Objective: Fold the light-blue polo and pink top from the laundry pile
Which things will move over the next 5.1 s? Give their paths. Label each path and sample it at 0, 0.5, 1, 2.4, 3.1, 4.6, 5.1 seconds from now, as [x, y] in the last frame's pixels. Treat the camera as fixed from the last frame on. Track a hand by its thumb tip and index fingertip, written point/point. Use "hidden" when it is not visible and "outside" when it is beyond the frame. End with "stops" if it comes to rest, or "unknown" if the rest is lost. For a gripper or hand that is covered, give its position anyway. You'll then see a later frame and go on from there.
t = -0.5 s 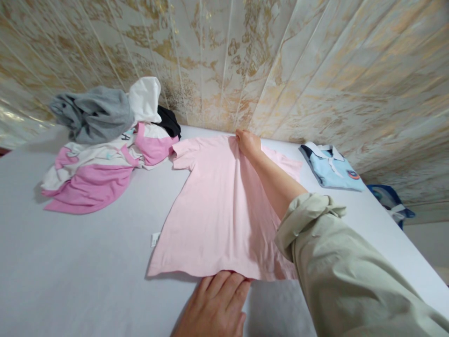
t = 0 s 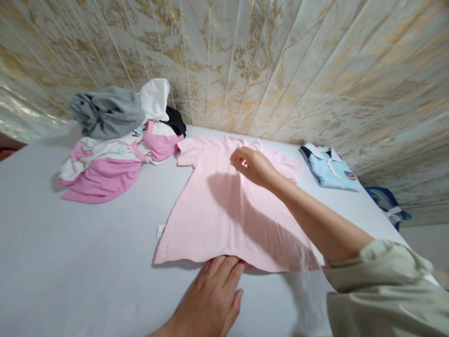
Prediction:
light pink T-shirt: [230, 189] [240, 199] [239, 201] [242, 200] [243, 202] [249, 205] [242, 204]
left hand: [237, 288]/[245, 267] [231, 285]/[240, 265] [230, 286]/[235, 262] [178, 243]/[179, 244] [157, 252]/[156, 253] [209, 261]/[211, 257] [244, 263]/[243, 266]
right hand: [235, 167]/[231, 165] [252, 221]/[246, 223] [260, 206]/[253, 204] [287, 256]/[283, 251] [324, 264]/[319, 259] [330, 274]/[316, 269] [295, 252]/[279, 246]

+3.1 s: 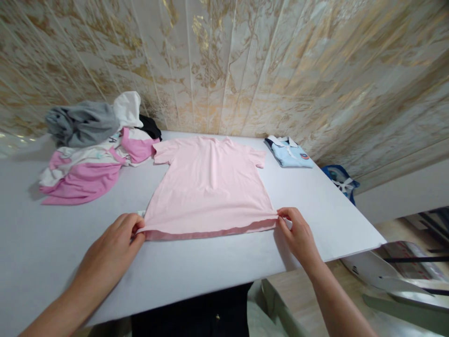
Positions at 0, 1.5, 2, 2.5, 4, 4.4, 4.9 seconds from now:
left hand: [142, 231]/[141, 232] [187, 228]/[190, 229] [216, 225]/[218, 231] [231, 250]/[238, 221] [226, 233]/[239, 225] [205, 175]/[206, 168] [224, 194]/[228, 185]
right hand: [281, 218]/[278, 216] [286, 224]/[276, 224] [259, 214]/[247, 212] [228, 195]/[216, 194] [211, 156]/[210, 148] [217, 169]/[211, 161] [236, 160]/[234, 152]

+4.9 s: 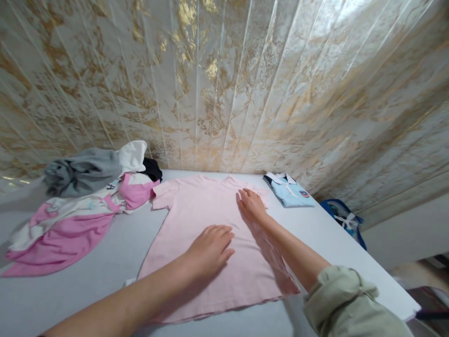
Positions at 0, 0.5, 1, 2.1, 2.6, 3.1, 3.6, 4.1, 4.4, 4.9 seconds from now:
light pink T-shirt: [208, 223] [208, 223] [208, 223] [208, 223] [208, 223] [208, 223] [209, 221] [210, 241] [211, 253] [207, 249]
left hand: [228, 250]/[232, 237] [236, 273]/[245, 252] [236, 273]/[245, 256] [221, 234]/[225, 225] [206, 217]/[205, 202] [210, 205]/[206, 196] [201, 185]/[197, 177] [203, 197]/[200, 187] [202, 208]/[196, 195] [201, 202]/[197, 191]
right hand: [239, 202]/[236, 193] [248, 213]/[242, 207] [263, 236]/[254, 229] [232, 239]/[226, 224] [226, 203]/[228, 193] [223, 190]/[227, 182] [228, 186]/[231, 178] [228, 198]/[230, 188] [226, 212]/[229, 200] [216, 208]/[217, 196]

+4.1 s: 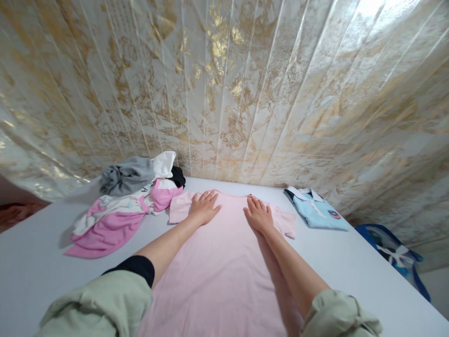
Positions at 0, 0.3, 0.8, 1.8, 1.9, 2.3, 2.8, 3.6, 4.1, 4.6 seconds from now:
light pink T-shirt: [226, 251] [226, 264] [222, 260] stops
left hand: [221, 205]/[218, 195] [220, 216]/[215, 203] [219, 210]/[216, 199] [178, 204]/[175, 208] [176, 204]/[174, 207] [187, 202]/[186, 198] [189, 200]/[194, 199] [195, 202]/[201, 197] [197, 197]/[195, 198] [197, 195]/[193, 196]
right hand: [246, 208]/[249, 199] [243, 224]/[246, 211] [233, 217]/[235, 205] [184, 229]/[187, 212] [184, 229]/[187, 213] [189, 226]/[188, 212] [209, 212]/[207, 199] [211, 214]/[207, 207] [210, 215]/[206, 210] [210, 214]/[206, 211]

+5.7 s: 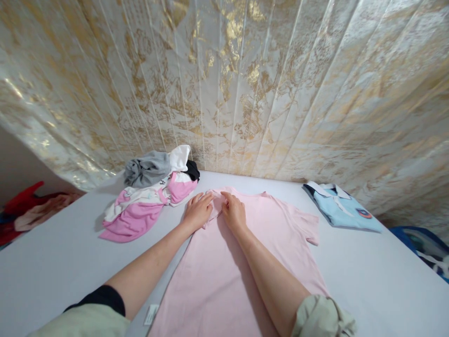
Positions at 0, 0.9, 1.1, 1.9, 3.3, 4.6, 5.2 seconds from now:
light pink T-shirt: [239, 255] [239, 255] [239, 256] [245, 253] [253, 254] stops
left hand: [209, 205]/[215, 197] [211, 206]/[213, 195] [212, 201]/[214, 193] [299, 236]/[295, 219] [288, 205]/[283, 207] [279, 210]/[285, 199] [271, 212]/[277, 204]
right hand: [226, 205]/[222, 194] [217, 214]/[223, 201] [248, 216]/[249, 202] [317, 214]/[317, 213] [303, 232]/[298, 239] [307, 232]/[303, 229] [289, 225]/[281, 217]

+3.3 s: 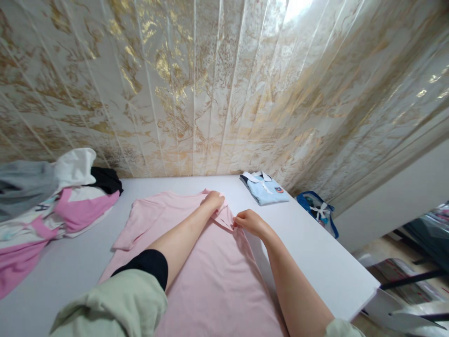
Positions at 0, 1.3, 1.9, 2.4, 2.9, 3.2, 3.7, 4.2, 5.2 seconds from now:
left hand: [226, 198]/[223, 201] [218, 205]/[223, 194] [209, 209]/[215, 200] [220, 213]/[224, 211] [220, 213]/[225, 208] [213, 208]/[219, 206] [210, 209]/[215, 209] [216, 205]/[214, 200] [216, 204]/[220, 195]
right hand: [236, 220]/[234, 228] [241, 218]/[238, 217] [226, 217]/[220, 211] [227, 194]/[230, 194] [226, 194]/[226, 193] [230, 188]/[227, 186] [218, 206]/[218, 196] [240, 235]/[236, 221] [239, 226]/[234, 221]

